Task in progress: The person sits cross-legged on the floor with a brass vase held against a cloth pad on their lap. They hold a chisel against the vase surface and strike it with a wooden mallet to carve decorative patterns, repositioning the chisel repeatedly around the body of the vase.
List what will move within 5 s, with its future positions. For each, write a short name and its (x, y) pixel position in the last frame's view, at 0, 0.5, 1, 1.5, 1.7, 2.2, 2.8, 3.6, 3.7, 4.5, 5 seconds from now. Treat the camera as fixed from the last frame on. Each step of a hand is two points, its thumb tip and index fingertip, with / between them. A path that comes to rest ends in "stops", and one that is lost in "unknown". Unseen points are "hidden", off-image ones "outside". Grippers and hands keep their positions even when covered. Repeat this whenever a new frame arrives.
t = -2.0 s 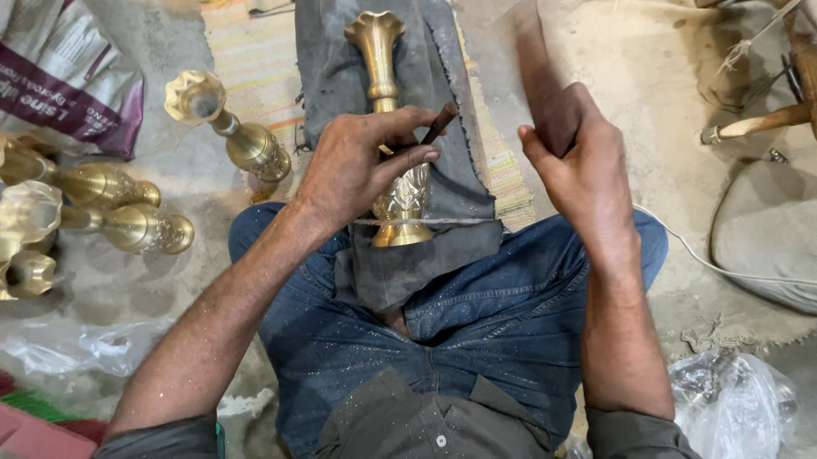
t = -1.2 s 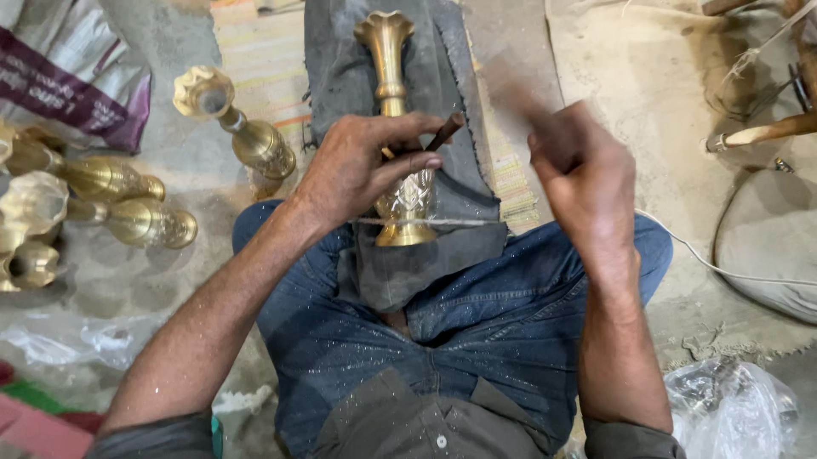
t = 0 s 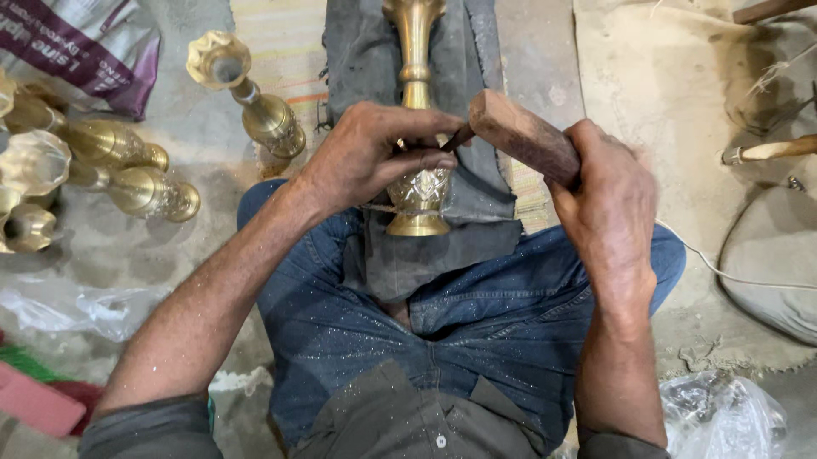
wooden mallet stick: (536, 143) (540, 145) (579, 129) (598, 121) (608, 97) (519, 139) (506, 63) (492, 18) (476, 30) (498, 15) (526, 55)
metal chisel: (453, 140) (451, 146) (450, 147) (443, 149) (437, 150) (428, 154) (398, 107) (401, 113) (403, 114) (415, 115) (425, 126)
left hand: (449, 168)/(468, 131) (444, 172)/(464, 137) (440, 175)/(461, 141) (430, 174)/(451, 137) (425, 174)/(446, 138) (421, 174)/(439, 137) (419, 127)/(398, 96) (423, 130)/(397, 108) (425, 130)/(398, 104) (436, 134)/(414, 117) (443, 139)/(424, 114)
right hand: (556, 159)/(577, 147) (564, 162)/(580, 147) (567, 143)/(592, 135) (555, 160)/(568, 144) (552, 153)/(565, 139) (549, 140)/(563, 134) (526, 76)/(540, 42) (523, 11)/outside (535, 13)/outside (545, 39)/(553, 9) (561, 64)/(569, 29)

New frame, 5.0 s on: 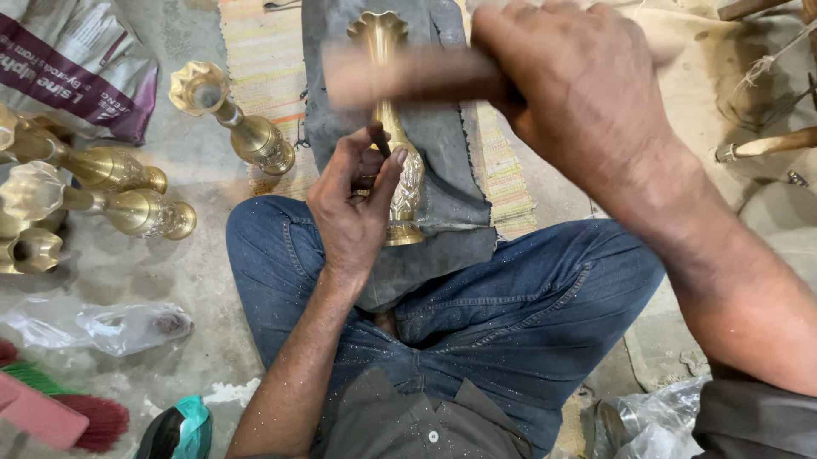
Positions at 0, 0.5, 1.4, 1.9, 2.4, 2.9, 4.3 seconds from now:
wooden mallet stick: (460, 74) (480, 97) (499, 100) (513, 118) (540, 148) (555, 147) (556, 165)
metal chisel: (382, 143) (386, 149) (397, 148) (398, 158) (392, 185) (408, 174) (401, 202)
left hand: (400, 154)/(380, 131) (403, 155)/(381, 137) (412, 163)/(392, 142) (415, 167)/(396, 147) (416, 171)/(399, 154) (421, 181)/(406, 159) (425, 190)/(406, 179)
right hand: (495, 80)/(495, 48) (508, 87)/(511, 68) (526, 110)/(525, 82) (541, 123)/(537, 107) (544, 135)/(547, 122) (551, 152)/(564, 134) (561, 156)/(563, 144)

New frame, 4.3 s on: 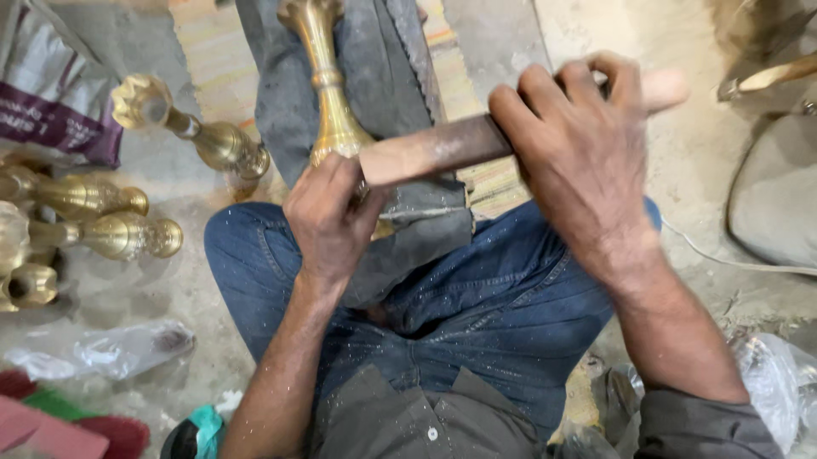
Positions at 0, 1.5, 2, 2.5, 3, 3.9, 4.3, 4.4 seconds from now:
wooden mallet stick: (485, 138) (442, 383) (443, 353) (401, 182) (272, 124) (315, 119) (326, 121) (307, 113)
metal chisel: (357, 194) (240, 234) (251, 219) (296, 177) (313, 194) (323, 202) (325, 195) (325, 181)
engraved brass vase: (337, 128) (319, 124) (327, 118) stops
left hand: (382, 177)/(357, 169) (258, 228)/(245, 233) (264, 214)/(252, 206) (321, 182)/(290, 157) (336, 186)/(306, 169) (345, 184)/(315, 167) (345, 184)/(318, 172) (348, 185)/(321, 169)
right hand: (517, 122)/(513, 108) (365, 238)/(321, 215) (463, 366)/(465, 319) (433, 227)/(450, 175) (387, 86)/(346, 57) (422, 93)/(417, 80) (412, 89)/(417, 80) (410, 92)/(415, 80)

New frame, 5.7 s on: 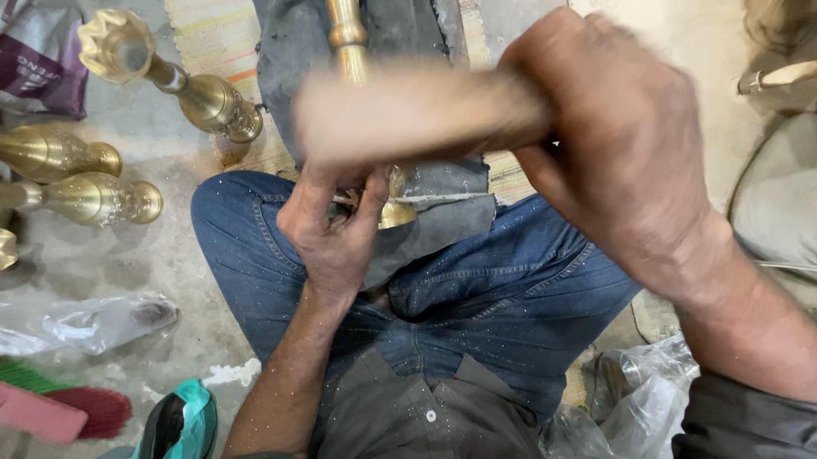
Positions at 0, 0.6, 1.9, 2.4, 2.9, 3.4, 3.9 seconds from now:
wooden mallet stick: (466, 108) (502, 133) (417, 115) (444, 94) (487, 121) (551, 96) (500, 119)
metal chisel: (357, 182) (362, 202) (273, 51) (284, 76) (394, 127) (406, 132) (405, 134)
engraved brass vase: (357, 70) (357, 70) (360, 110) (361, 96) stops
left hand: (384, 169)/(356, 146) (396, 177)/(363, 155) (271, 48)/(254, 30) (310, 84)/(291, 56) (400, 162)/(398, 112) (407, 167)/(411, 119) (406, 167)/(410, 119)
right hand: (532, 112)/(528, 88) (529, 105)/(547, 95) (395, 158)/(407, 114) (427, 142)/(456, 118) (498, 159)/(511, 114) (528, 135)/(559, 109) (532, 148)/(560, 127)

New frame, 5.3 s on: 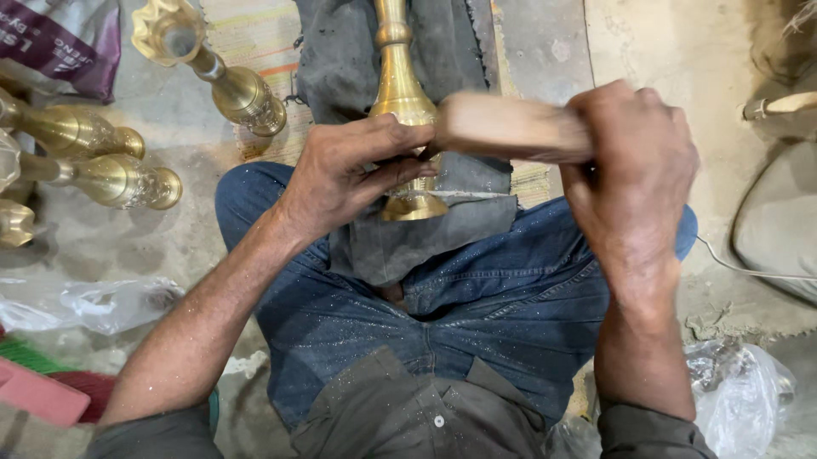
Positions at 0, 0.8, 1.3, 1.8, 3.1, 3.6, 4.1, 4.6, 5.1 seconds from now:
wooden mallet stick: (530, 131) (629, 74) (665, 76) (674, 81) (461, 309) stops
engraved brass vase: (401, 99) (401, 99) (401, 99) (401, 99) (401, 99) (388, 79) (401, 90) (416, 80) (392, 85)
left hand: (424, 172)/(433, 132) (411, 180)/(420, 140) (411, 181)/(418, 145) (410, 181)/(421, 145) outside outside (305, 49)/(291, 47) (310, 102)/(296, 93) (312, 94)/(302, 92)
right hand: (560, 141)/(577, 121) (554, 132)/(571, 118) (552, 117)/(566, 104) (547, 133)/(564, 115) (498, 86)/(517, 60) outside outside outside outside

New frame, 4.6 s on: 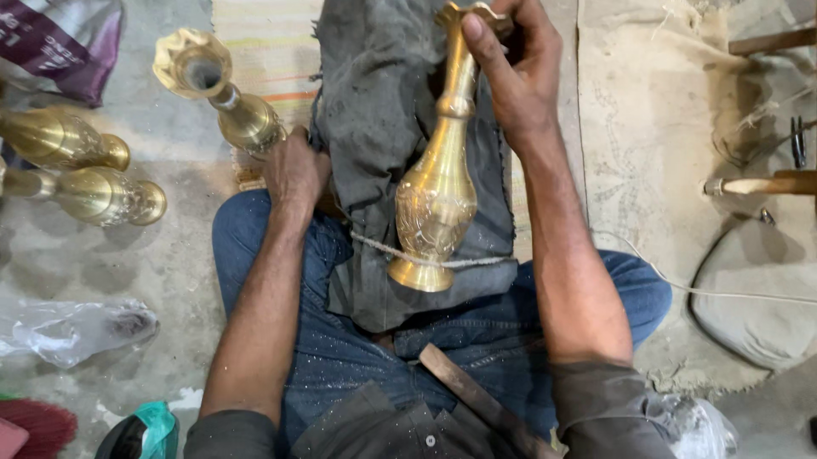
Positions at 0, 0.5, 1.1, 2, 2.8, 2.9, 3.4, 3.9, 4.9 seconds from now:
wooden mallet stick: (483, 402) (483, 402) (483, 402) (456, 384) (544, 127) (555, 110) (548, 143) (576, 135) (528, 111)
metal chisel: hidden hidden hidden (380, 136) (472, 123) (478, 124) (493, 138) (497, 140) (472, 127)
engraved brass vase: (444, 159) (420, 159) (426, 161) (439, 161) stops
left hand: (322, 144)/(308, 132) (327, 140)/(316, 135) (343, 184)/(335, 168) (398, 158)/(400, 138) (483, 145)/(471, 125) (483, 150)/(477, 127) (493, 163)/(497, 135) (493, 167)/(497, 141) (478, 151)/(473, 124)
right hand: (462, 18)/(469, 14) (378, 15)/outside outside (449, 397)/(462, 361) (546, 170)/(575, 115) (544, 159)/(573, 117) (556, 158)/(579, 145) (550, 164)/(572, 161) (539, 139)/(558, 126)

